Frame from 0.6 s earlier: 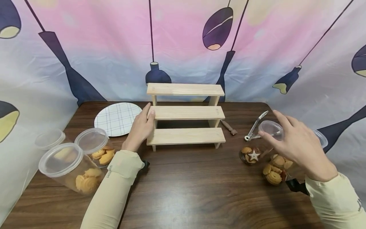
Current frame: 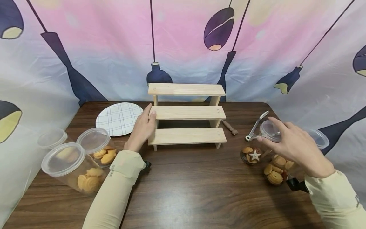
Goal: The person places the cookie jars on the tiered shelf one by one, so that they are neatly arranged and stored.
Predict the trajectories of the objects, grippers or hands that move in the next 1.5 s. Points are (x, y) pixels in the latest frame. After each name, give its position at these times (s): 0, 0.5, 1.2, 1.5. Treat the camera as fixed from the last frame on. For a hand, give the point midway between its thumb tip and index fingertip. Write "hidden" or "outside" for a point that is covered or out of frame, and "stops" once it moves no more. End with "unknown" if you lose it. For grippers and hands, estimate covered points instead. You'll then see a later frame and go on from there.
tall clear jar with star cookie: (261, 143) (262, 136) (248, 102) (235, 81)
right hand: (260, 128) (261, 118) (249, 79) (235, 54)

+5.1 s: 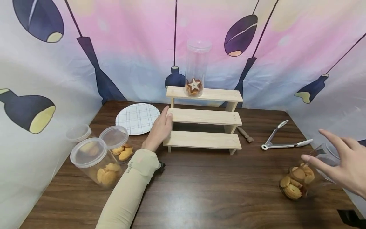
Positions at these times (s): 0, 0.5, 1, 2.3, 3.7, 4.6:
tall clear jar with mixed yellow and brown cookies: (310, 179) (310, 179) (310, 179) (311, 178) (288, 130) (246, 74)
right hand: (309, 140) (313, 152) (308, 155) (311, 158) (289, 107) (244, 49)

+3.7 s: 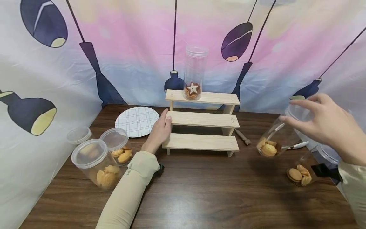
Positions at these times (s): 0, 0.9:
tall clear jar with mixed yellow and brown cookies: (283, 132) (242, 78)
right hand: (283, 109) (240, 54)

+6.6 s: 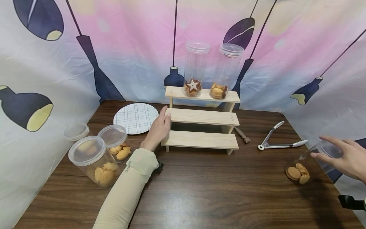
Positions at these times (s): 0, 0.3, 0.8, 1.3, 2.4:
tall clear jar with round brown cookies: (313, 163) (313, 162) (308, 152) (289, 129) (235, 88)
right hand: (316, 142) (315, 141) (310, 133) (290, 108) (232, 62)

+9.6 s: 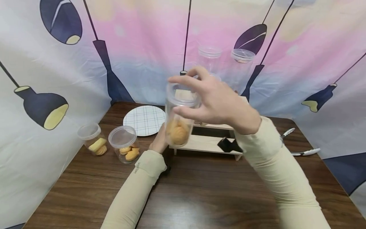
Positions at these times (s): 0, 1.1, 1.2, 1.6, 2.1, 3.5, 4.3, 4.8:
tall clear jar with golden swirl cookies: (181, 116) (236, 104) (235, 104) (233, 104) stops
left hand: (180, 130) (172, 112) unknown
right hand: (166, 97) (231, 84) (230, 83) (227, 84) (227, 83) (232, 82) (252, 111) (242, 118)

